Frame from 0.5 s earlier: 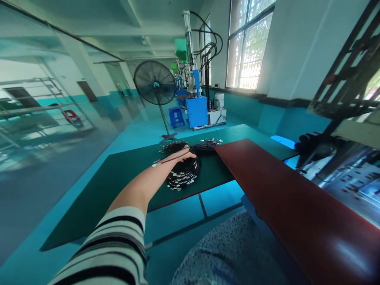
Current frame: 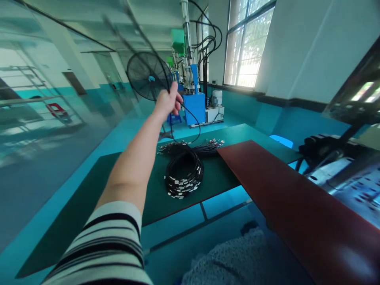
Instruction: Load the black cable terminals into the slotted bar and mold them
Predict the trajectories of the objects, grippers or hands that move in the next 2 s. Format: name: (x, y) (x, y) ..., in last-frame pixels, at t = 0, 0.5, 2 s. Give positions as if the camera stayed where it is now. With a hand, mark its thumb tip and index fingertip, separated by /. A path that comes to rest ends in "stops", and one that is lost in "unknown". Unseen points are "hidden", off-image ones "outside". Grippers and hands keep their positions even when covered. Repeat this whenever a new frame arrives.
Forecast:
left hand: (176, 83)/(183, 102) (200, 136)/(194, 140) (192, 120)/(187, 122)

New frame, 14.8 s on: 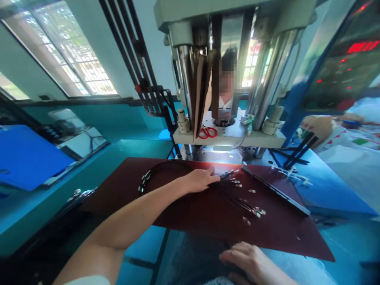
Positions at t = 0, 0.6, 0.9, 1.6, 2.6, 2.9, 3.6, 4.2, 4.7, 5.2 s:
small bunch of black cables: (181, 176) (184, 198) (182, 192) (186, 191) (181, 195) stops
slotted metal bar: (275, 191) (275, 191) (275, 191) (275, 191) (265, 190) (261, 182) (257, 181) (257, 182) (253, 180) (257, 183)
left hand: (209, 184)/(219, 180) (211, 220)/(211, 211) (245, 202)/(239, 214) (267, 186)/(263, 196) (256, 196)/(250, 197) (256, 199)/(248, 201) (257, 199)/(252, 203) (256, 197)/(252, 199) (255, 194)/(251, 196) (256, 189)/(252, 194)
right hand: (231, 277)/(218, 266) (241, 191)/(233, 184) (236, 193)/(227, 181) (255, 173)/(248, 169) (272, 212)/(275, 212) (268, 195)/(259, 205) (263, 193)/(256, 201) (263, 193)/(258, 186) (258, 193)/(254, 186) (263, 194)/(257, 187)

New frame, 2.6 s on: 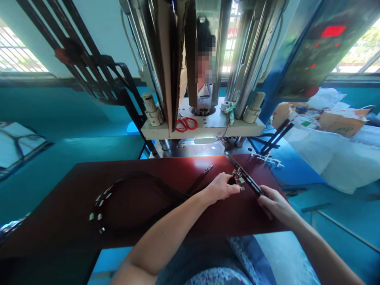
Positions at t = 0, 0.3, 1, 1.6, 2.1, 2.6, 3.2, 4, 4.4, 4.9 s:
slotted metal bar: (248, 179) (247, 173) (242, 172) (242, 173) (238, 172) (243, 174) (237, 172) (239, 173) (236, 174) (240, 174)
left hand: (242, 188)/(236, 190) (242, 191)/(234, 194) (243, 190)/(238, 195) (242, 187)/(237, 190) (240, 185)/(236, 188) (242, 181)/(238, 185) (240, 182)/(237, 186) (237, 175)/(232, 179) (237, 175)/(233, 179) (230, 163)/(227, 167)
right hand: (256, 198)/(257, 198) (253, 184)/(245, 195) (248, 183)/(241, 191) (248, 183)/(242, 175) (244, 184)/(238, 176) (248, 184)/(241, 177) (243, 185)/(237, 176) (245, 185)/(240, 177) (241, 185)/(236, 177) (246, 185)/(240, 177)

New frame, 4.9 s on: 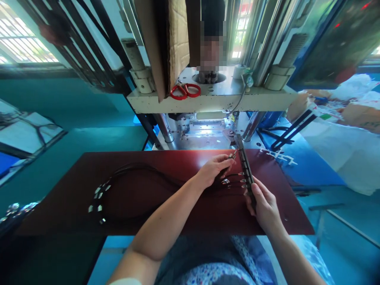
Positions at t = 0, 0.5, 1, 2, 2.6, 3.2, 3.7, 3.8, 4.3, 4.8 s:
left hand: (236, 160)/(233, 163) (240, 167)/(234, 170) (228, 153)/(227, 158) (231, 158)/(228, 166) (220, 145)/(221, 143) (218, 140)/(228, 148) (233, 155)/(229, 161) (234, 157)/(228, 163) (230, 157)/(223, 163) (229, 152)/(225, 152)
right hand: (253, 184)/(247, 175) (251, 184)/(245, 175) (250, 183)/(245, 175) (248, 185)/(243, 176) (250, 184)/(245, 176) (253, 186)/(247, 177) (252, 186)/(247, 177) (253, 186)/(247, 177) (244, 184)/(240, 176) (247, 186)/(243, 177)

